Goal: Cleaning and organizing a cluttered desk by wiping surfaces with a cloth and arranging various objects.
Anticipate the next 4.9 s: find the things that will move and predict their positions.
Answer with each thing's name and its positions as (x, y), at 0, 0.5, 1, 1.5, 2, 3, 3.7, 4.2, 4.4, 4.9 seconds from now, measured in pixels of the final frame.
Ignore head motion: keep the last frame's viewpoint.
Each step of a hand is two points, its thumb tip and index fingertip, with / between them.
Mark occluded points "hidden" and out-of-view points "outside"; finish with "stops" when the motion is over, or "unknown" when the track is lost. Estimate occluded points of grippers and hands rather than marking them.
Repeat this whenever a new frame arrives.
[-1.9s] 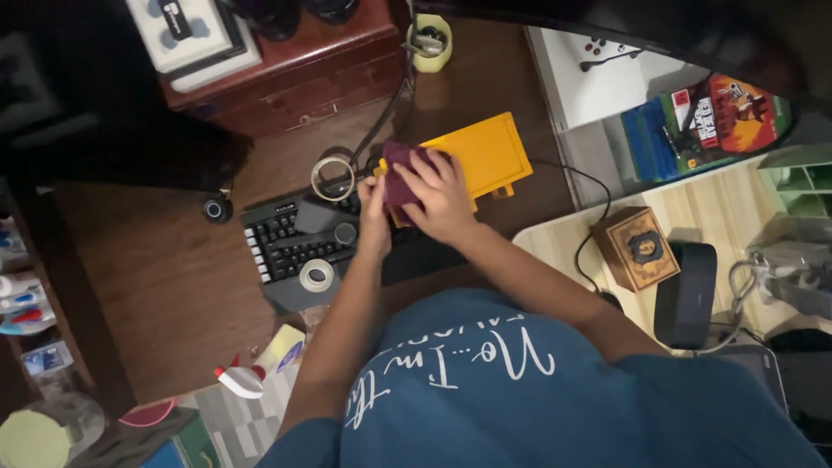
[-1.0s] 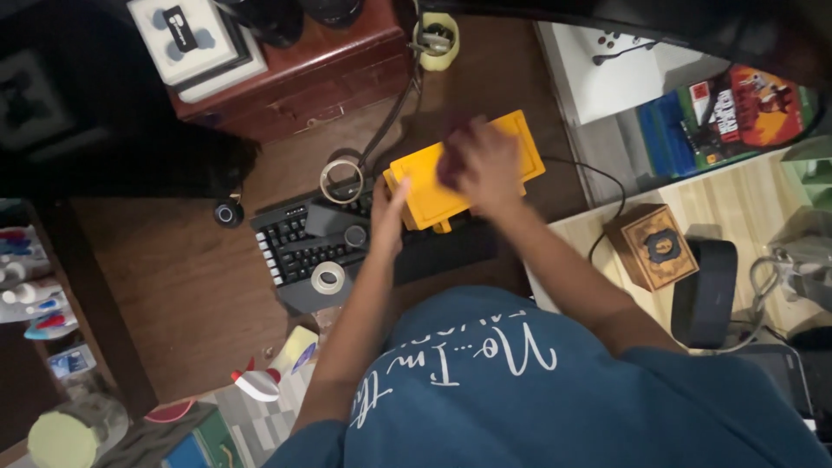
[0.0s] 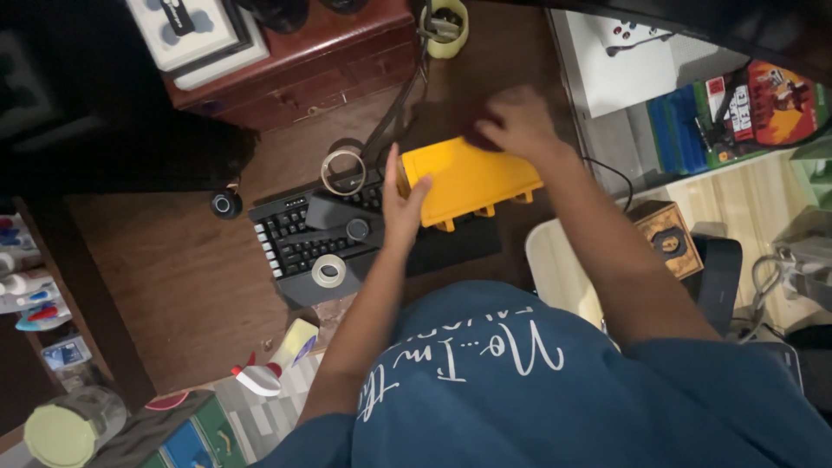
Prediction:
yellow plastic drawer box: (471, 177) (477, 153) (461, 135) (439, 160) (434, 182) (419, 200) (437, 243) (417, 236) (409, 214) (514, 162)
maroon cloth: (481, 127) (480, 150) (470, 199) (535, 142) (524, 162) (512, 211) (406, 143) (494, 156) (556, 228) (550, 237)
left hand: (428, 179)/(394, 147) (417, 158)/(409, 138) (400, 165)/(415, 149) (370, 192)/(387, 177) (357, 204)/(366, 190) (379, 212)/(326, 205) (385, 214)/(361, 176) (369, 217)/(364, 183) (351, 208)/(344, 181) (448, 161)/(425, 145)
right hand: (479, 133)/(489, 117) (494, 174)/(492, 146) (488, 222)/(484, 197) (548, 136)/(529, 136) (508, 137)/(516, 112) (496, 211)/(493, 192) (395, 129)/(386, 151) (473, 130)/(463, 136) (513, 212)/(510, 199) (605, 204)/(572, 179)

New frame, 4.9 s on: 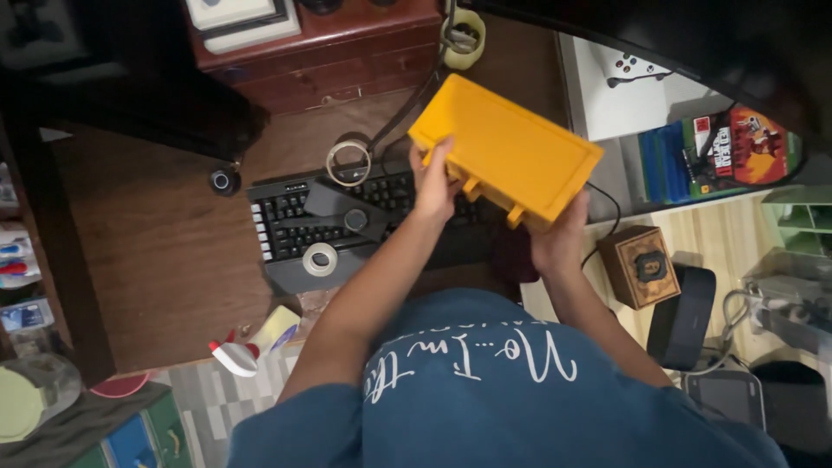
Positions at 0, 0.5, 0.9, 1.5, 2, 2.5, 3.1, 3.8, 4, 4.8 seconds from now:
yellow plastic drawer box: (504, 149) (512, 123) (507, 105) (504, 90) (506, 88) (518, 81) (521, 78) (513, 82) (515, 81) (507, 72)
small white tape roll: (320, 260) (320, 260) (320, 260) (320, 260) (320, 260) (320, 260) (320, 260) (320, 260) (320, 260) (323, 224)
left hand: (446, 140)/(425, 130) (448, 120)/(445, 123) (440, 135)/(441, 137) (445, 143)/(441, 136) (454, 138)/(449, 127) (474, 142)/(460, 109) (470, 147)/(454, 114) (463, 156)/(448, 124) (466, 158)/(443, 119) (320, 227)/(301, 203)
right hand: (582, 191)/(554, 172) (571, 143)/(575, 125) (579, 105)/(569, 100) (575, 84)/(574, 83) (571, 88)/(570, 76) (587, 78)/(594, 64) (592, 76)/(593, 60) (584, 85)/(586, 70) (581, 83)/(590, 59) (366, 153)/(355, 143)

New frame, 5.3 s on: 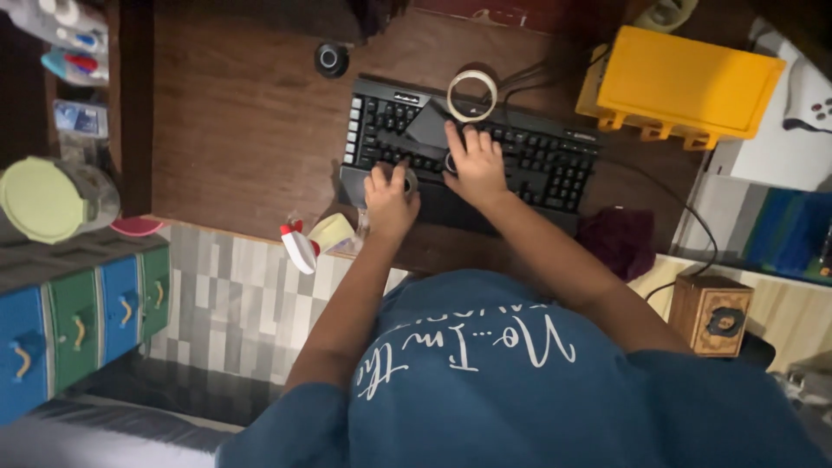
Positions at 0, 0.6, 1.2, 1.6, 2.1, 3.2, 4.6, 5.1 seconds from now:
small white tape roll: (404, 181) (475, 160) (628, 127) (646, 109) (633, 73) (663, 57) (687, 66) (687, 66)
large thin tape roll: (472, 95) (472, 95) (472, 95) (472, 95) (472, 95) (472, 95) (479, 109) (552, 137)
black wristwatch: (455, 160) (603, 146) (690, 121) (706, 105) (736, 113) (751, 97) (718, 101) (770, 118)
flat dark gray rectangular device: (442, 133) (587, 115) (690, 99) (706, 75) (737, 76) (758, 70) stops
left hand: (416, 196)/(404, 163) (481, 173)/(472, 138) (616, 143)/(628, 107) (636, 127)/(643, 95) (611, 104)/(624, 56) (615, 103)/(632, 49) (480, 140)/(475, 112) (524, 168)/(532, 155)
right hand: (446, 178)/(449, 124) (581, 158)/(599, 108) (669, 131)/(672, 81) (690, 109)/(691, 65) (692, 129)/(694, 101) (710, 124)/(730, 102) (679, 99)/(720, 64) (563, 188)/(570, 158)

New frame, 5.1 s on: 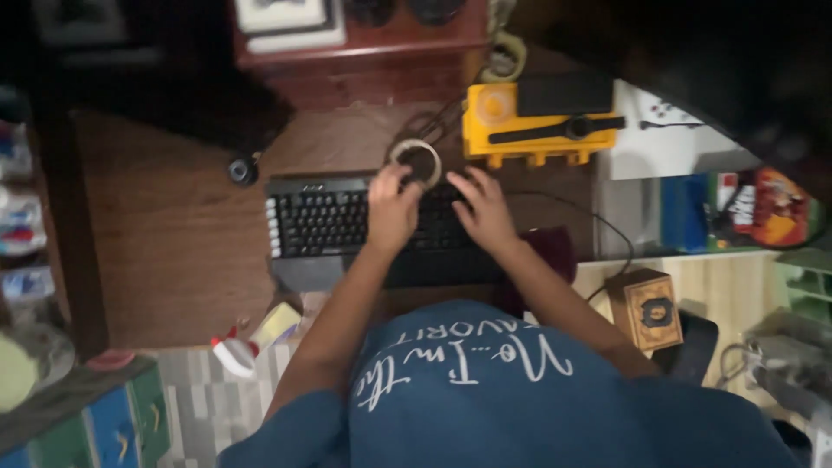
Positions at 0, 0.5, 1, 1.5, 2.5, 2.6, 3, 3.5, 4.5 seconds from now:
maroon cloth: (546, 257) (546, 257) (546, 257) (546, 257) (546, 257) (546, 257) (546, 257) (585, 280) (545, 294)
large thin tape roll: (415, 164) (542, 123) (566, 87) (512, 97) (476, 77) stops
black keyboard: (383, 230) (383, 230) (383, 230) (383, 230) (383, 230) (390, 207) (397, 207) (392, 226) (505, 327)
left hand: (412, 194)/(415, 181) (514, 159)/(524, 122) (511, 116)/(513, 66) (475, 124)/(482, 76) (388, 172)/(367, 148) (336, 182)/(303, 170) (281, 211)/(260, 220) (294, 226)/(249, 225) (332, 323)/(294, 315)
right hand: (456, 204)/(452, 177) (538, 158)/(551, 147) (562, 113)/(574, 103) (510, 127)/(520, 122) (502, 195)/(509, 175) (494, 202)/(501, 182) (500, 195)/(505, 182) (521, 250)/(542, 211) (497, 256)/(519, 238)

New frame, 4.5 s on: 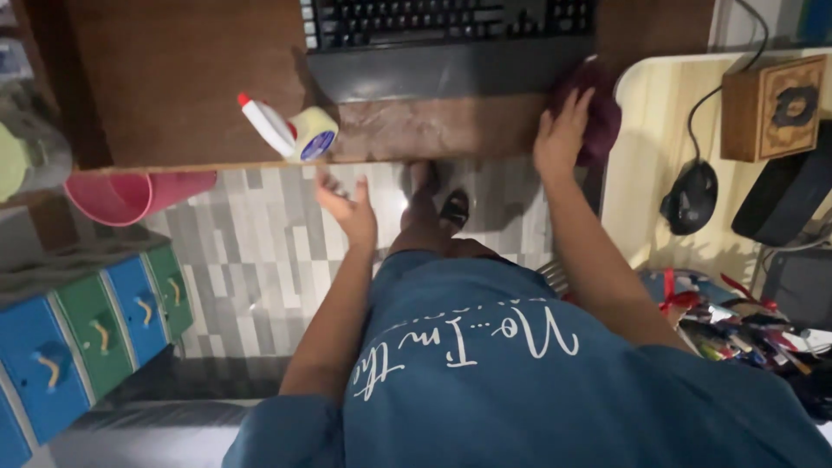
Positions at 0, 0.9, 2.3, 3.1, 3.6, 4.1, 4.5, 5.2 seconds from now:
maroon cloth: (585, 114) (409, 179) outside outside outside (479, 463) (256, 352) (216, 267)
spray bottle with red and white trigger: (294, 133) (324, 152) (743, 316) (735, 308) stops
pen holder full of pens: (734, 325) (734, 325) (734, 325) (731, 384) (679, 381) (485, 229) (346, 192) (285, 131)
left hand: (364, 178)/(329, 169) (324, 155)/(318, 142) (774, 392)/(791, 353) outside/(818, 443) outside/(720, 427) (459, 302)/(431, 268) (319, 253)/(288, 226) (275, 173)/(254, 173)
right hand: (551, 110)/(580, 86) (406, 178)/(401, 149) outside outside outside (483, 302)/(507, 270) (346, 246)/(361, 207) (290, 176)/(313, 134)

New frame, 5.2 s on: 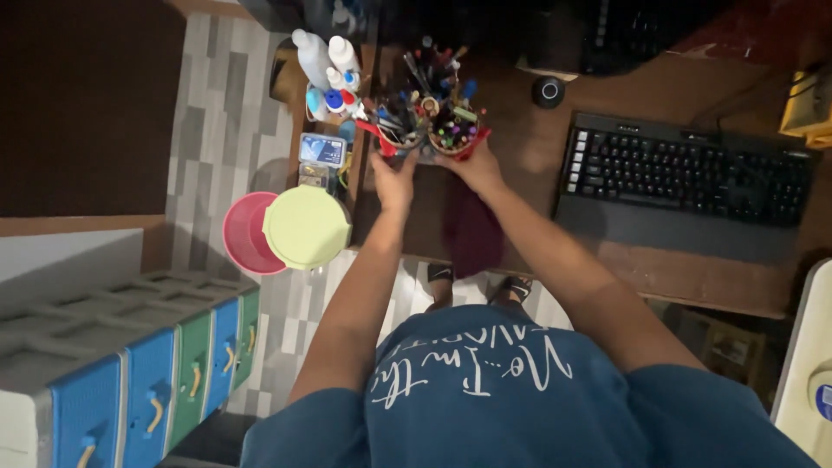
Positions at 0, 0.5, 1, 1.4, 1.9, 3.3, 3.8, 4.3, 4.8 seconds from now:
maroon cloth: (472, 227) (470, 220) (428, 254) (359, 254) (418, 267) (515, 245) (587, 344) (650, 328) (566, 204)
pen holder full of pens: (426, 114) (415, 103) (396, 102) stops
clear jar with light green lid: (307, 226) (307, 226) (307, 226) (276, 208) (385, 214) (528, 140) stops
left hand: (417, 152)/(390, 148) (407, 147)/(375, 138) (348, 260)/(300, 262) (314, 239)/(236, 224) (400, 252)/(351, 216) (485, 208)/(472, 168) (569, 328)/(571, 304) (630, 321)/(641, 297) (483, 159)/(473, 142)
right hand: (438, 159)/(469, 124) (437, 157)/(455, 119) (372, 228)/(371, 209) (316, 223)/(322, 191) (408, 233)/(412, 206) (521, 177)/(522, 157) (624, 346)/(619, 326) (659, 331)/(652, 306) (565, 185)/(558, 154)

